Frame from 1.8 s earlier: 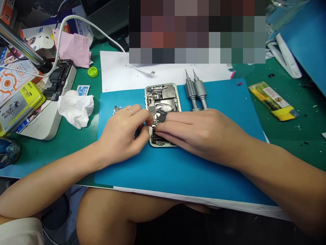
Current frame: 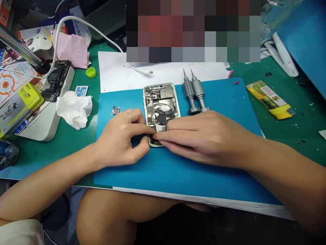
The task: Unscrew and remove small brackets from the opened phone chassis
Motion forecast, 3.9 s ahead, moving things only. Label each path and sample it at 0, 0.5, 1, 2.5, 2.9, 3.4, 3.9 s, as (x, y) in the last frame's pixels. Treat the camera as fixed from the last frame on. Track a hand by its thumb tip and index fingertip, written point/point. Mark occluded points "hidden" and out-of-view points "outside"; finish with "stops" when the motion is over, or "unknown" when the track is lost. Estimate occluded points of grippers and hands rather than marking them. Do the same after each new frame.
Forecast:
gray precision screwdriver: hidden hidden hidden (194, 118) (194, 116) (203, 114) (213, 98)
left hand: (147, 135)/(155, 138) (147, 134)/(156, 133) (139, 129)/(145, 132) (146, 134)/(154, 131) (148, 133)/(154, 129) (154, 135)/(156, 132) (147, 130)/(150, 129)

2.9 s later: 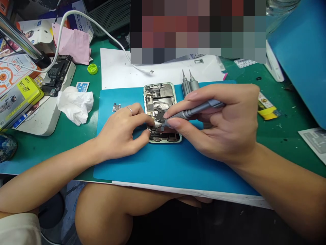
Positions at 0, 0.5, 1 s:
gray precision screwdriver: (193, 112) (201, 110) (211, 96)
right hand: (167, 120)/(178, 100) (168, 124)/(186, 96) (178, 107)/(207, 82)

